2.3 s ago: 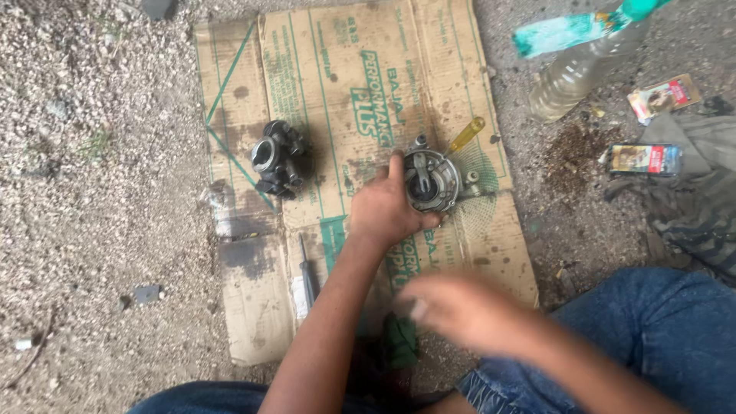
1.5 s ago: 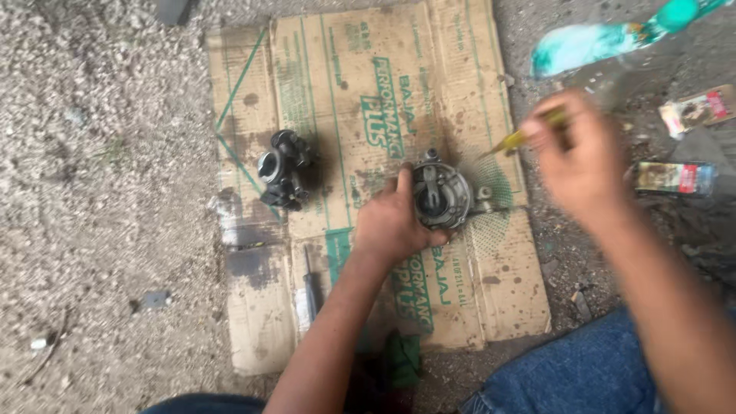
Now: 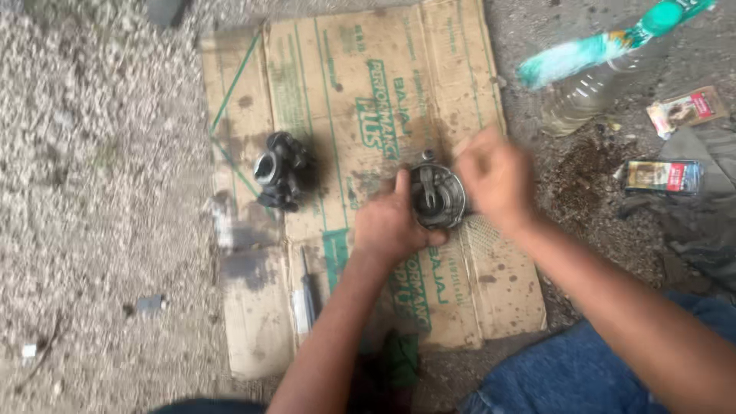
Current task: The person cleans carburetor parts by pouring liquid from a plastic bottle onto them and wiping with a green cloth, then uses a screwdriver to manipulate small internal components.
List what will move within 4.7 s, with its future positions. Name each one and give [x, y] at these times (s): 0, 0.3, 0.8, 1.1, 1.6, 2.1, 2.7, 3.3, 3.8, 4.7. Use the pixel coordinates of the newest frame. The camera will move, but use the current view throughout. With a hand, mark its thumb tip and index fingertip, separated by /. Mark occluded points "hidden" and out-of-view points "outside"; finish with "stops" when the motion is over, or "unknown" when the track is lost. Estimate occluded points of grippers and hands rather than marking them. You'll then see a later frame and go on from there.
yellow-handled screwdriver: hidden [488, 164] [480, 169] [495, 132] [490, 266] [508, 285] stops
clear plastic bottle: [600, 83] [600, 83] [600, 83] [600, 83] [600, 83] [590, 78] [619, 105] [702, 93] [702, 93] [565, 175]
teal bottle cap with label strip: [662, 17] [662, 17] [662, 17] [662, 17] [662, 17] [632, 6] [657, 46] [710, 24] [710, 24] hidden
green cloth: [398, 360] [398, 360] [398, 360] [398, 360] [398, 360] [398, 360] [398, 360] [501, 347] [700, 150] [566, 105]
round metal carburetor part: [435, 195] [452, 203] [460, 198] [452, 203] [449, 201] [455, 192] [460, 197] stops
left hand: [441, 242]/[400, 171] [459, 248]/[412, 171] [457, 238]/[413, 162] [459, 237]/[409, 175] [451, 239]/[404, 167] [446, 236]/[402, 170] [449, 248]/[398, 159] [485, 306]/[475, 286] [549, 121]/[534, 118] [540, 212]/[487, 146]
right hand: [464, 147]/[466, 156] [487, 135]/[489, 142] [467, 165]/[473, 157] [482, 122]/[479, 120] [515, 253]/[514, 239] [602, 75]/[565, 79] [630, 110]/[582, 115] [573, 194]/[545, 207] outside [542, 107]/[557, 68]

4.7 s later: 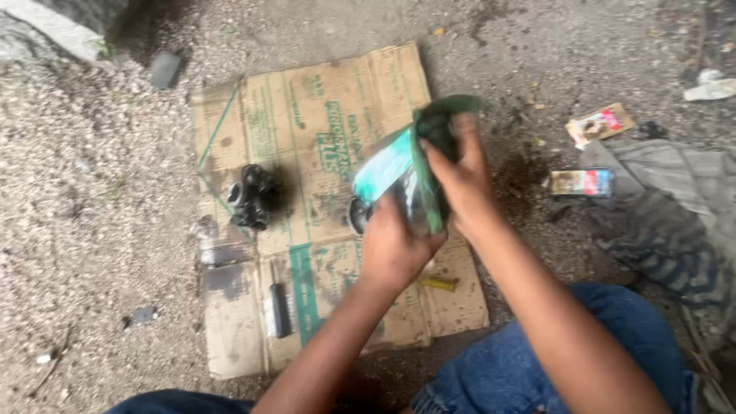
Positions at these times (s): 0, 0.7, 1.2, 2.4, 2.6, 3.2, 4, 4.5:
clear plastic bottle: [414, 198] [371, 218] [378, 254] [308, 189] [309, 187] [370, 234] [332, 205] [447, 161]
teal bottle cap with label strip: hidden hidden [392, 168] [316, 143] [304, 139] [359, 166] [323, 148] [480, 94]
green cloth: [437, 144] [379, 188] [374, 196] [333, 203] [365, 176] [390, 173] [460, 151] hidden
left hand: [445, 230]/[396, 179] [421, 248]/[376, 218] [390, 268]/[438, 250] [337, 211]/[304, 204] [354, 208]/[322, 191] [370, 201]/[390, 209] [352, 197]/[333, 183] [350, 208]/[343, 180]
right hand: [423, 146]/[440, 115] [390, 179]/[390, 175] [431, 194]/[397, 195] [352, 253]/[345, 236] [417, 203]/[406, 172] [409, 191]/[390, 195] [476, 172]/[496, 138] [442, 181]/[463, 147]

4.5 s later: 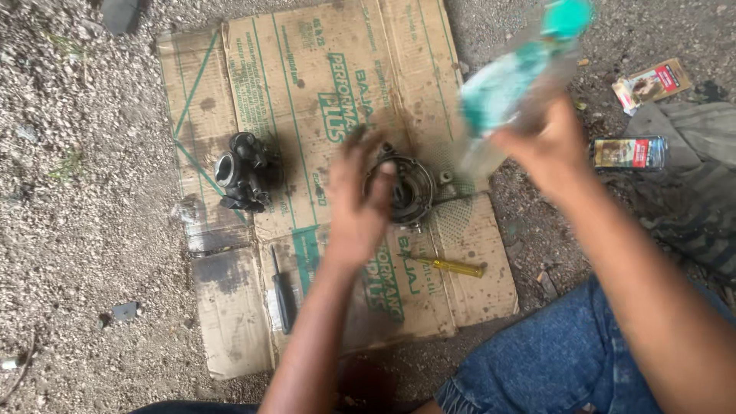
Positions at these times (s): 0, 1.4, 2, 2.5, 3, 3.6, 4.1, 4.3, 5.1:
clear plastic bottle: [517, 109] [555, 95] [549, 92] [544, 91] [540, 97] [483, 192] [462, 174] [450, 177] [476, 160]
teal bottle cap with label strip: [566, 18] [597, 37] [582, 39] [575, 40] [571, 46] [452, 178] [459, 138] [432, 143] [485, 130]
round metal carburetor part: [403, 190] [388, 153] [412, 161] [395, 160] [377, 173] [350, 191] stops
left hand: [386, 167]/[376, 131] [374, 167]/[354, 161] [373, 180]/[381, 154] [356, 178]/[358, 159] [344, 158]/[338, 159] [426, 179]/[406, 154] [423, 169]/[411, 129] [403, 158]/[421, 141] [442, 178]/[426, 167]
right hand: [491, 134]/[519, 92] [527, 108]/[544, 74] [522, 106]/[546, 75] [517, 102]/[548, 64] [515, 108]/[543, 67] [474, 232]/[464, 160] [447, 219]/[451, 130] [436, 219]/[438, 142] [469, 184]/[505, 114]

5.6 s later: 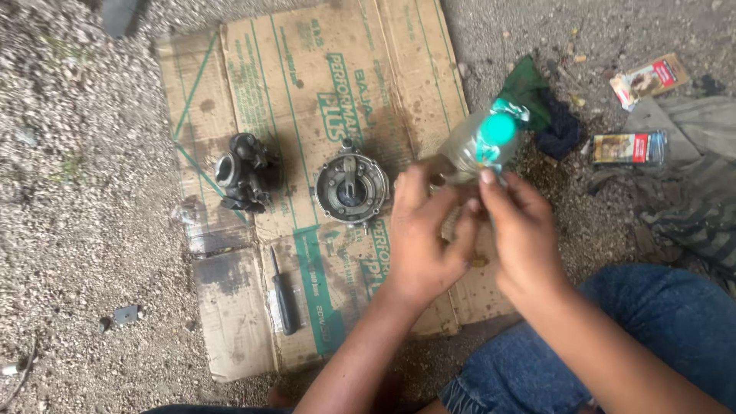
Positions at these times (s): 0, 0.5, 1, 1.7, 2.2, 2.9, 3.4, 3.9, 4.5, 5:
clear plastic bottle: [469, 152] [460, 122] [426, 78] [382, 180] [395, 190] [399, 164] [433, 179] [502, 167] [457, 182] [389, 169]
teal bottle cap with label strip: [498, 129] [477, 69] [410, 24] [402, 126] [456, 148] [451, 136] [478, 136] [497, 88] [412, 152] [337, 183]
left hand: [466, 211]/[467, 193] [488, 153]/[443, 96] [486, 85]/[407, 69] [418, 206]/[360, 169] [429, 200]/[370, 148] [412, 199]/[381, 147] [425, 197]/[406, 161] [390, 215]/[367, 188] [423, 209]/[383, 161] [396, 177]/[370, 160]
right hand: [489, 178]/[476, 180] [514, 121]/[504, 142] [499, 151]/[470, 203] [456, 174]/[433, 225] [472, 168]/[455, 190] [546, 149]/[512, 195] [433, 197]/[449, 139] [480, 161]/[487, 114] [432, 219]/[436, 142] [452, 192]/[441, 217]

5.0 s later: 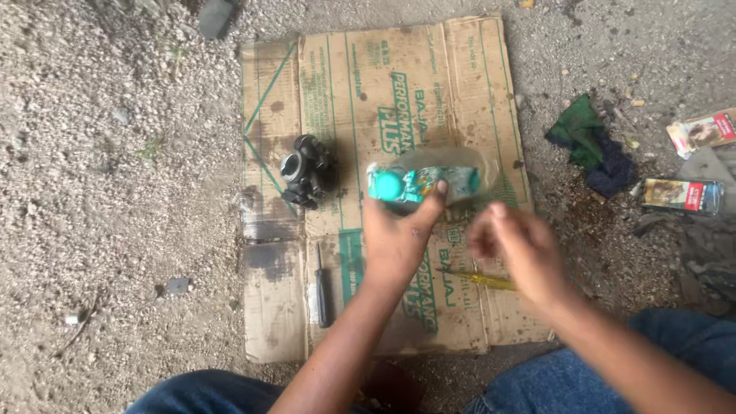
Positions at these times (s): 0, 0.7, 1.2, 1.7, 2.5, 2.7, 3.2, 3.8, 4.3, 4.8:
clear plastic bottle: [439, 178] [566, 169] [580, 151] [572, 131] [542, 132] [544, 128] [556, 120] [556, 119] [553, 121] [545, 126]
teal bottle cap with label strip: [388, 185] [529, 170] [529, 154] [525, 139] [466, 184] [466, 186] [477, 181] [478, 182] [477, 182] [487, 192]
round metal carburetor part: [414, 188] [411, 190] [418, 195] [423, 198] [435, 205] stops
left hand: [446, 186]/[421, 168] [420, 205]/[383, 174] [418, 233]/[386, 171] [420, 238]/[389, 175] [432, 249]/[398, 172] [433, 249]/[398, 174] [431, 249]/[397, 173] [430, 249]/[396, 174] [430, 248]/[397, 173] [438, 240]/[394, 171]
right hand: [493, 208]/[477, 232] [593, 162]/[554, 154] [597, 142]/[564, 141] [589, 121]/[561, 116] [514, 150]/[518, 133] [510, 153]/[523, 134] [517, 148]/[532, 125] [517, 146]/[533, 124] [517, 147]/[533, 124] [532, 137]/[531, 126]

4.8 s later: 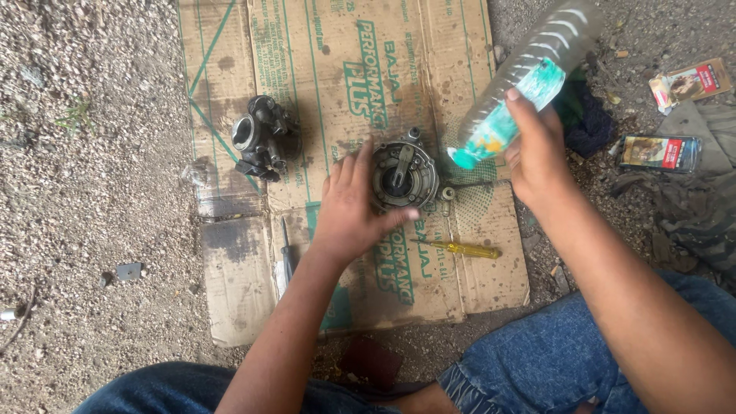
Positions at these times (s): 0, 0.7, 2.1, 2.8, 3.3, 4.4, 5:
clear plastic bottle: [527, 80] [426, 175] [389, 207] [405, 213] [432, 264] [418, 232] [432, 198]
teal bottle cap with label strip: [465, 158] [453, 140] [429, 129] [448, 122] [485, 173] [497, 151] [561, 89]
round metal carburetor part: [405, 175] hidden hidden hidden [365, 179] hidden hidden
left hand: [412, 211]/[362, 137] [449, 211]/[418, 108] [406, 228]/[405, 103] [438, 231]/[443, 139] [459, 302]/[505, 202] [478, 249]/[482, 167] [460, 244]/[473, 151]
right hand: [513, 94]/[511, 81] [504, 105]/[454, 167] [428, 149]/[439, 142] [443, 117]/[452, 119] [489, 164]/[502, 170] [492, 166]/[474, 141] [584, 127]/[564, 106]

